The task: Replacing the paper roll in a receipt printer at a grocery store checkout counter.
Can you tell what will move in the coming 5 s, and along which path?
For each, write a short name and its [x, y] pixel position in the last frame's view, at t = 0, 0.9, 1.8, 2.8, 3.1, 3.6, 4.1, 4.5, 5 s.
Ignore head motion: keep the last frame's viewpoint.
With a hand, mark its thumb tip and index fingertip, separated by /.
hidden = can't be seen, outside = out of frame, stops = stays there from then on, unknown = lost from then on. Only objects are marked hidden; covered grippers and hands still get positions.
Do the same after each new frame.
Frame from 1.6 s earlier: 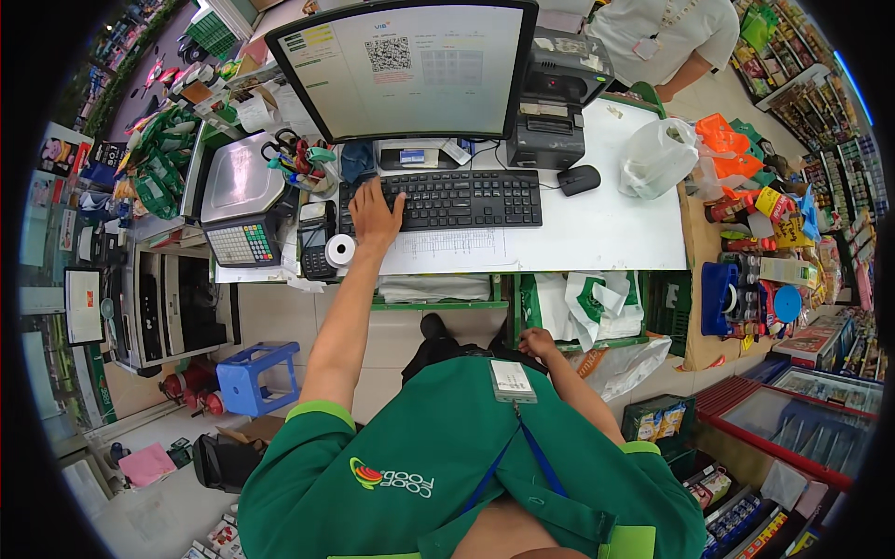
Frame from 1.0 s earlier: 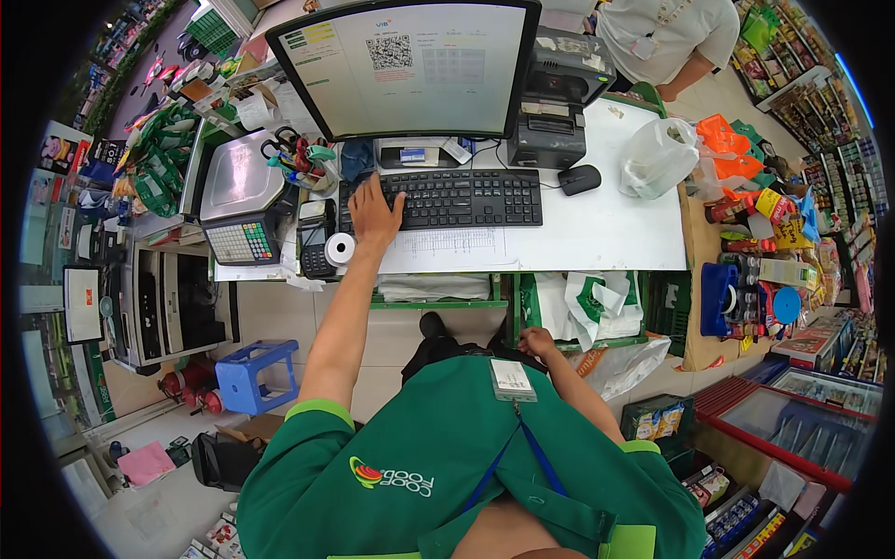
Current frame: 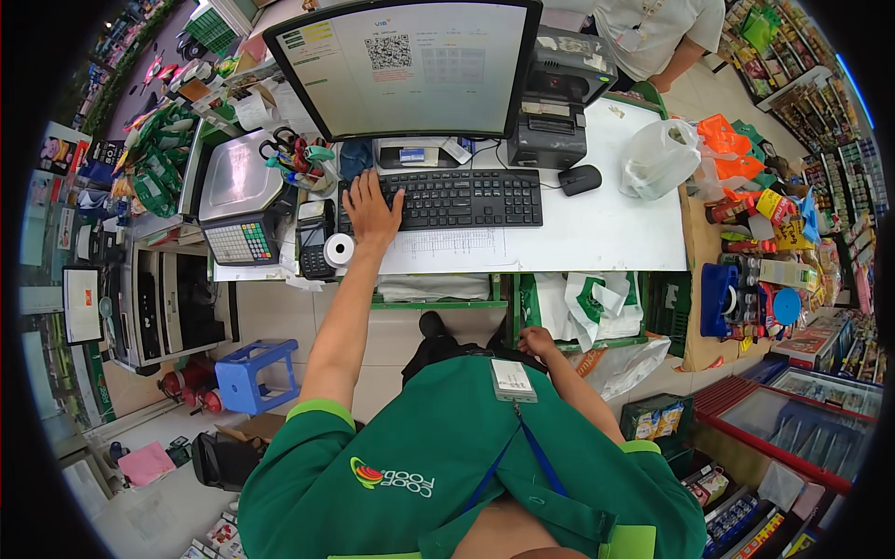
left hand: [400, 191]/[371, 168] [438, 306]/[420, 286] [450, 237]/[446, 181] [449, 234]/[448, 179] [449, 235]/[446, 178] [451, 235]/[448, 176] [440, 292]/[426, 264] [421, 319]/[409, 297] [536, 201]/[537, 169]
right hand: [521, 333]/[518, 335] [441, 223]/[446, 209] [460, 199]/[467, 175] [459, 196]/[466, 177] [459, 196]/[466, 177] [464, 190]/[472, 178] [558, 127]/[568, 114] [549, 136]/[551, 123] [579, 82]/[593, 57]

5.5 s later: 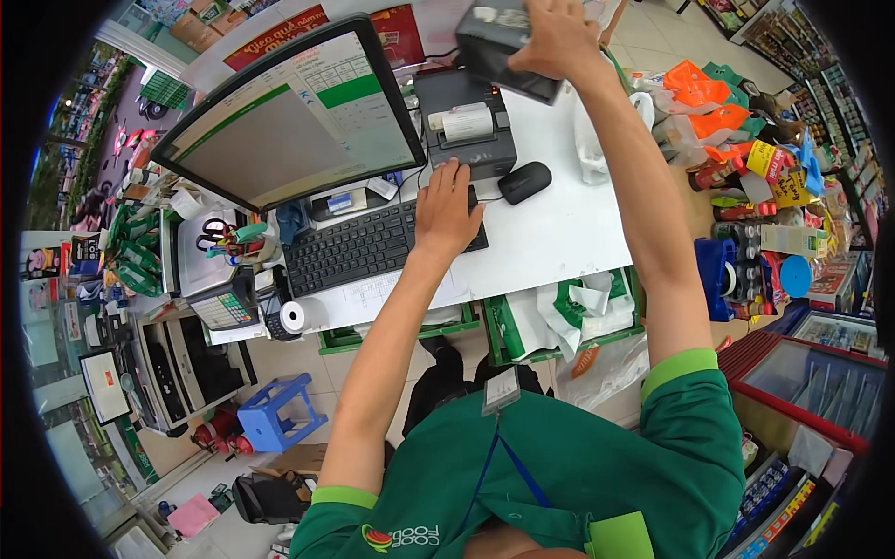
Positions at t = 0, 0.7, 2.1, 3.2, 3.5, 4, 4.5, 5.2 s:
white paper roll: [299, 316] [299, 316] [299, 316] [281, 303] [303, 322] [432, 316] [441, 280] [485, 141]
dark gray box-shaped device: [509, 50] [530, 93] stops
left hand: [479, 208]/[464, 168] [479, 208]/[465, 168] [482, 211]/[468, 169] [281, 306]/[260, 290] [309, 327]/[283, 310] [426, 327]/[420, 267] [459, 307]/[430, 253] [448, 151]/[496, 106]
right hand: [522, 57]/[542, 9] [515, 92]/[563, 73] [453, 110]/[453, 104] [622, 357]/[630, 361] [546, 345]/[554, 315] [459, 262]/[450, 250] [488, 226]/[493, 223] [579, 194]/[569, 196]

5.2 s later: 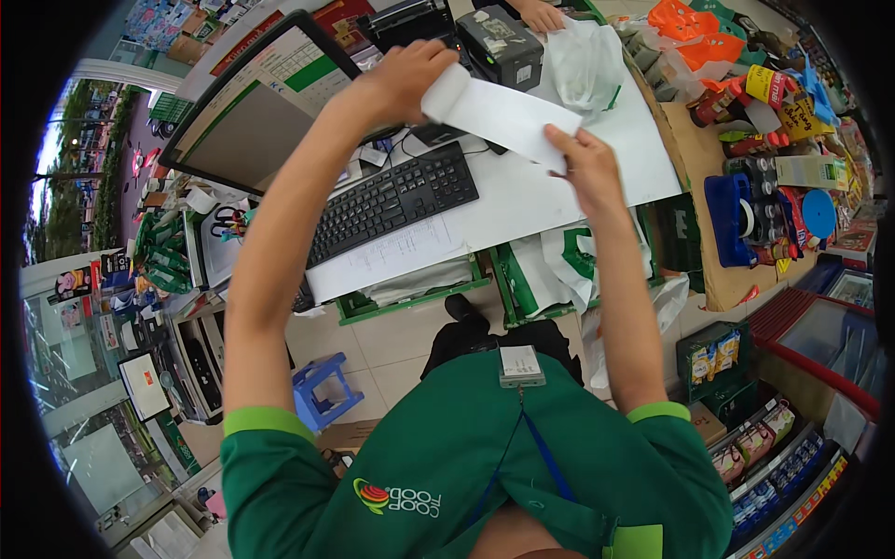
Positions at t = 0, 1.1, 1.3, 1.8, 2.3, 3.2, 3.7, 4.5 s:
white paper roll: [445, 92] [440, 73] [442, 68] [435, 71] hidden hidden hidden hidden
black receipt printer with hinged lid: [414, 36] [414, 36] [414, 36] [439, 44] [437, 72] [425, 91] stops
torn strip of receipt paper: hidden hidden hidden hidden hidden [435, 70] [445, 61] [419, 22]
left hand: [419, 110]/[455, 60] [429, 86]/[429, 66] [436, 75]/[435, 65] [434, 13]/[414, 7] [439, 82]/[431, 90] [409, 380]/[415, 383] [399, 354]/[403, 354] [409, 335]/[410, 337]
right hand: [547, 127]/[543, 133] [441, 112]/[437, 120] [441, 111]/[438, 118] [442, 117]/[438, 124] [445, 121]/[445, 135] [457, 82]/[466, 72] [458, 74]/[464, 75] [449, 15]/[447, 5]

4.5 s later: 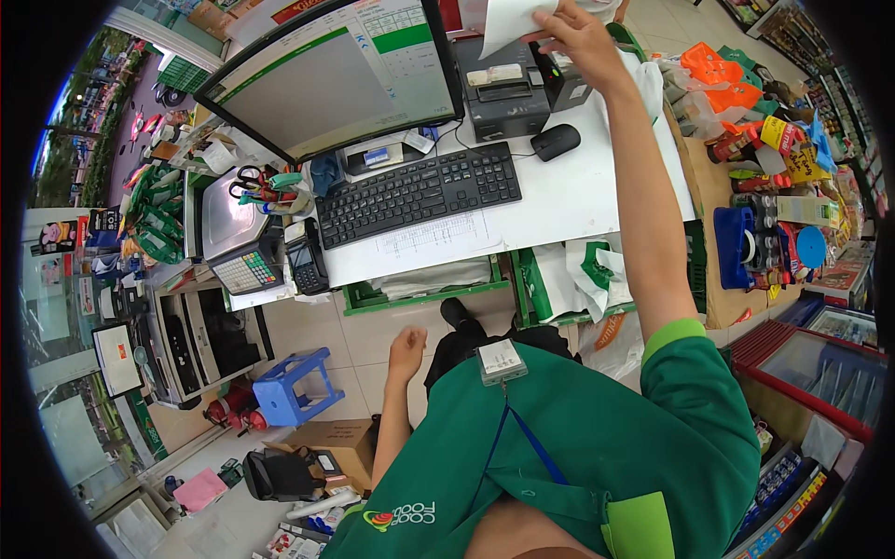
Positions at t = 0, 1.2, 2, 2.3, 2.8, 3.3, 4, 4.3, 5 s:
left hand: [424, 330]/[423, 333] [402, 199]/[400, 173] [414, 338]/[415, 345] [437, 238]/[410, 208] [437, 230]/[399, 174] [455, 202]/[418, 161] [514, 161]/[491, 118] [514, 162]/[492, 118] [506, 171]/[488, 122]
right hand: [546, 23]/[539, 13] [428, 186]/[434, 168] [524, 102]/[522, 82] [452, 192]/[450, 173] [430, 183]/[436, 169] [524, 82]/[522, 62] [533, 68]/[520, 57] [539, 82]/[523, 60] [535, 39]/[524, 33]

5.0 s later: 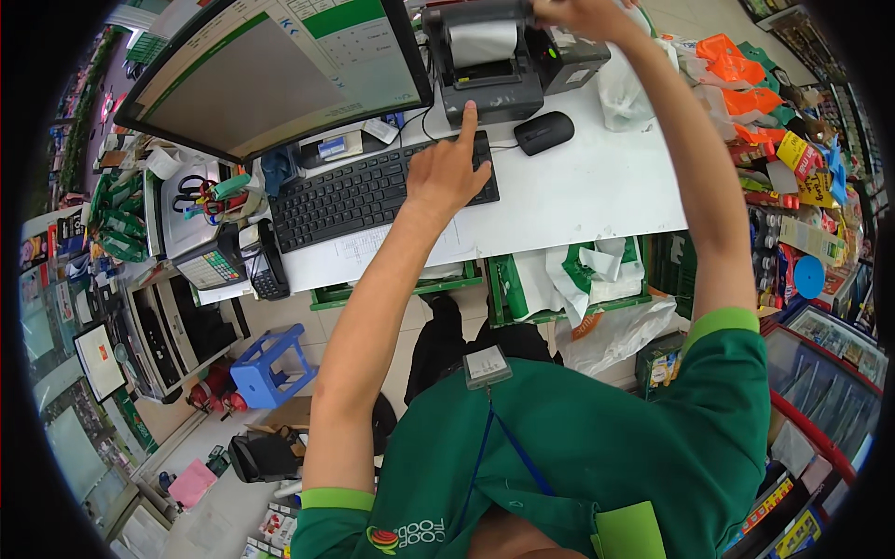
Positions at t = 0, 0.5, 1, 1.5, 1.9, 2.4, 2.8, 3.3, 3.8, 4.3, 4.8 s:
black receipt printer with hinged lid: [485, 59] [485, 43] [489, 49] [483, 48] [475, 41] [467, 41] [465, 42] [466, 45] [464, 43] [472, 45] [488, 45]
left hand: [483, 169]/[465, 108] [505, 43]/[465, 42] [481, 50]/[474, 81] [484, 68]/[469, 65] [478, 51]/[452, 38] [480, 60]/[453, 46] [482, 62]/[454, 49] [483, 63]/[455, 57] [483, 65]/[430, 26] [457, 55]/[434, 25] [450, 43]/[448, 35]
right hand: [530, 10]/[518, 1] [532, 17]/outside [525, 25]/[515, 1] [525, 9]/[539, 13] [491, 33]/[494, 18] [476, 36]/[468, 27] [480, 33]/[474, 25] [492, 52]/[474, 40] [481, 33]/[476, 25] [488, 52]/[479, 47] [491, 73]/[483, 65]

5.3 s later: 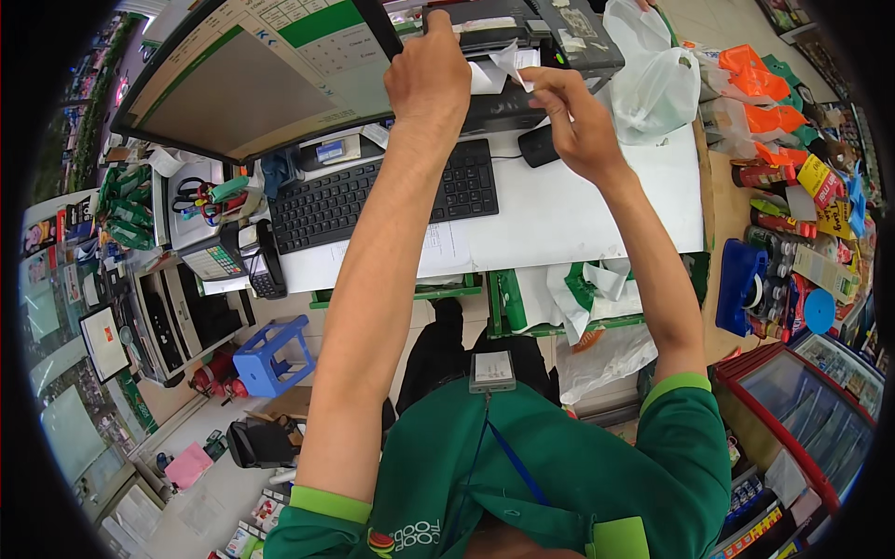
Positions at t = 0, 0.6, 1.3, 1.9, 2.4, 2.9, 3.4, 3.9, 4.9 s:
white paper roll: hidden hidden [491, 52] [486, 68] [485, 80] [484, 80] hidden hidden hidden
black receipt printer with hinged lid: [489, 50] [487, 55] [499, 67] [487, 59] [485, 61] [484, 65] [487, 62] [479, 62] [479, 70]
left hand: [455, 38]/[444, 36] [456, 48]/[457, 46] [451, 3]/[446, 8] [491, 152]/[480, 136] [476, 178]/[460, 176] [494, 88]/[501, 134] [491, 138]/[502, 139] [507, 187]/[502, 184] [400, 329]/[403, 336]
right hand: [545, 93]/[533, 82] [501, 89]/[520, 73] [553, 34]/[573, 28] [526, 38]/[531, 20] [531, 47]/[525, 26] [525, 40]/[522, 26] [524, 56]/[517, 35] [525, 68]/[490, 53] [532, 142]/[524, 150]

